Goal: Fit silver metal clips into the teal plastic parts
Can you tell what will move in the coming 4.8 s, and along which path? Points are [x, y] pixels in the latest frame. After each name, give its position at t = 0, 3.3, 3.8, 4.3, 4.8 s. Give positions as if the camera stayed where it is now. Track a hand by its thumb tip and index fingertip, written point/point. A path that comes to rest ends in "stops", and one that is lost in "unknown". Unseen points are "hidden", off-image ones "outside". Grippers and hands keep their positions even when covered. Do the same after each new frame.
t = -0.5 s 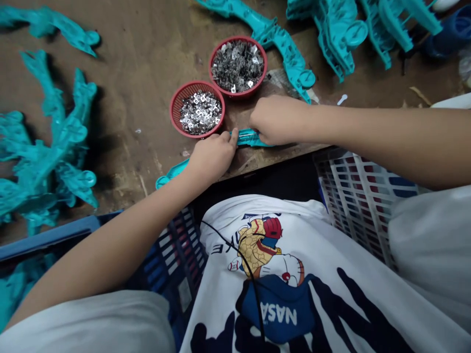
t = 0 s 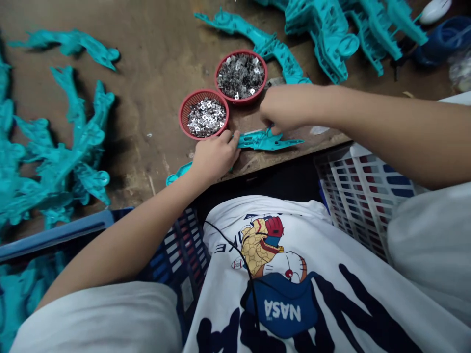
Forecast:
teal plastic part: [237, 143] [266, 39] stops
teal plastic part: hidden [77, 145] outside hidden [129, 26]
thin metal tool: [255, 131] [250, 121] stops
left hand: [235, 148]/[237, 131] [117, 136]/[89, 130] outside unknown
right hand: [275, 127]/[271, 126] [280, 68]/[289, 57] [268, 75]/[281, 55] unknown

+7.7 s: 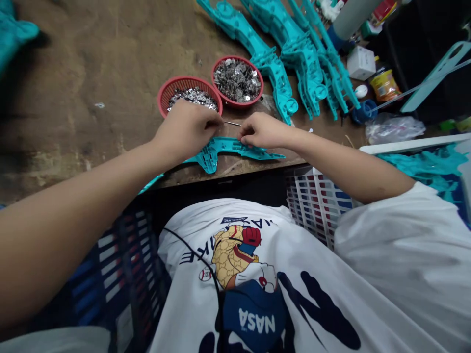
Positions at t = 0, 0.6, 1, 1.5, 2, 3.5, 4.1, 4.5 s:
thin metal tool: [235, 125] [235, 125] [235, 125] [235, 125] hidden [239, 140] [249, 123] [244, 118]
left hand: [216, 126]/[225, 129] [221, 127]/[223, 123] [222, 129]/[224, 126] [231, 127]/[227, 121] [227, 134]/[230, 133] [223, 149]/[231, 147] [221, 151]/[233, 147] [222, 149]/[229, 149]
right hand: [245, 141]/[237, 143] [243, 142]/[236, 144] [240, 141]/[234, 143] [236, 143]/[234, 140] [232, 129]/[226, 130] [248, 144]/[247, 147] [249, 127]/[243, 126] [240, 135]/[234, 130]

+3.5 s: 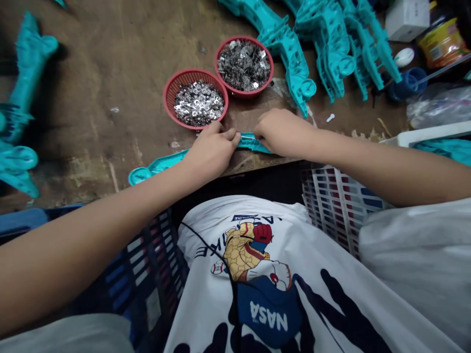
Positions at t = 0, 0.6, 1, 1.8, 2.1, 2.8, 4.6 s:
teal plastic part: [224, 144] [223, 145] [225, 145] [225, 144] [226, 145] [231, 131] [280, 28]
thin metal tool: [249, 134] [258, 114] [252, 109] [255, 111] [251, 115] hidden hidden
left hand: [232, 145]/[241, 141] [230, 147]/[243, 141] [231, 145]/[239, 144] [233, 147]/[242, 144] [231, 147]/[242, 143] [226, 137]/[238, 131] unknown
right hand: [258, 138]/[257, 141] [258, 120]/[251, 119] [249, 129]/[242, 124] [251, 128]/[242, 122] [250, 131]/[243, 126] [252, 146]/[234, 123] [218, 126]/outside

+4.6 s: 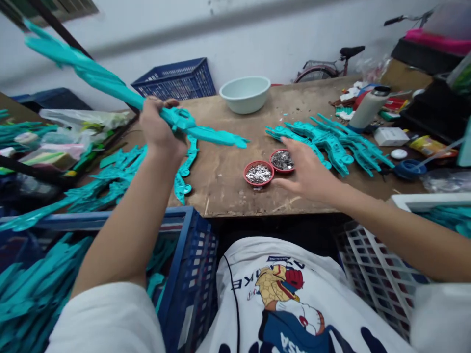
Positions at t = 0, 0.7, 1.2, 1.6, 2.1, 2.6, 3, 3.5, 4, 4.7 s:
teal plastic part: [173, 118] [273, 192] stops
right hand: [273, 178]/[271, 140] [286, 180]/[287, 178] [278, 165]/[278, 164] [283, 159]/[282, 158] [292, 160]/[295, 163] [292, 181]/[291, 180] [294, 192]/[293, 191] [290, 192]/[291, 191] [290, 193]/[289, 192] [281, 185]/[274, 188]

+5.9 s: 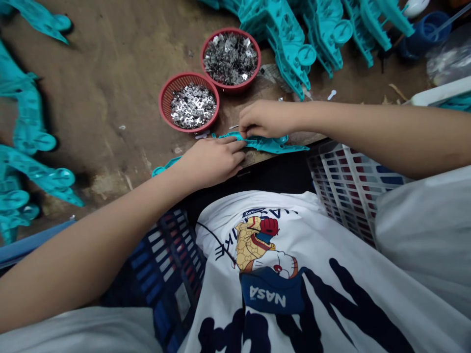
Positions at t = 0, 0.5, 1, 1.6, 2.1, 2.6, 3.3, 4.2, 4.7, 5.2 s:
teal plastic part: [230, 143] [220, 149] [220, 149] [223, 147] [234, 144] [235, 146] [234, 144] [231, 149] [217, 152] [217, 152]
teal plastic part: [21, 164] [21, 164] [21, 164] [21, 164] [21, 164] [21, 164] [21, 164] [21, 164] outside hidden
thin metal tool: [237, 126] [237, 126] [237, 126] [246, 122] [249, 134] [248, 123] [247, 104] [248, 115] hidden hidden
left hand: [238, 163]/[241, 162] [218, 121]/[216, 123] [187, 106]/[188, 105] [233, 144]/[232, 140] [233, 151]/[245, 138] [236, 149]/[246, 140] [236, 148]/[246, 139] [234, 146]/[244, 135] unknown
right hand: [247, 139]/[240, 144] [241, 140]/[238, 131] [254, 117]/[246, 115] [263, 125]/[260, 126] [261, 140]/[260, 140] unknown

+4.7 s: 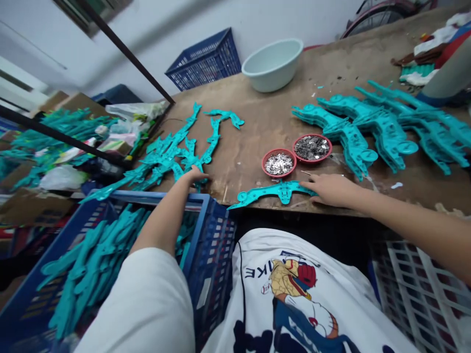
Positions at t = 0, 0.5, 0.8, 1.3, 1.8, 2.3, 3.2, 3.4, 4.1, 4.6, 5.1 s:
teal plastic part: [203, 146] [220, 119] [290, 159] [287, 185] stops
right hand: [311, 196]/[300, 184] [296, 190]/[282, 161] [301, 197]/[287, 172] [323, 195]/[305, 176] [318, 153]/[315, 153] [319, 153]/[315, 153] [322, 143]/[319, 144] [324, 145]/[321, 142] [316, 147]/[316, 143] [319, 144]/[317, 143] [313, 166]/[315, 161]

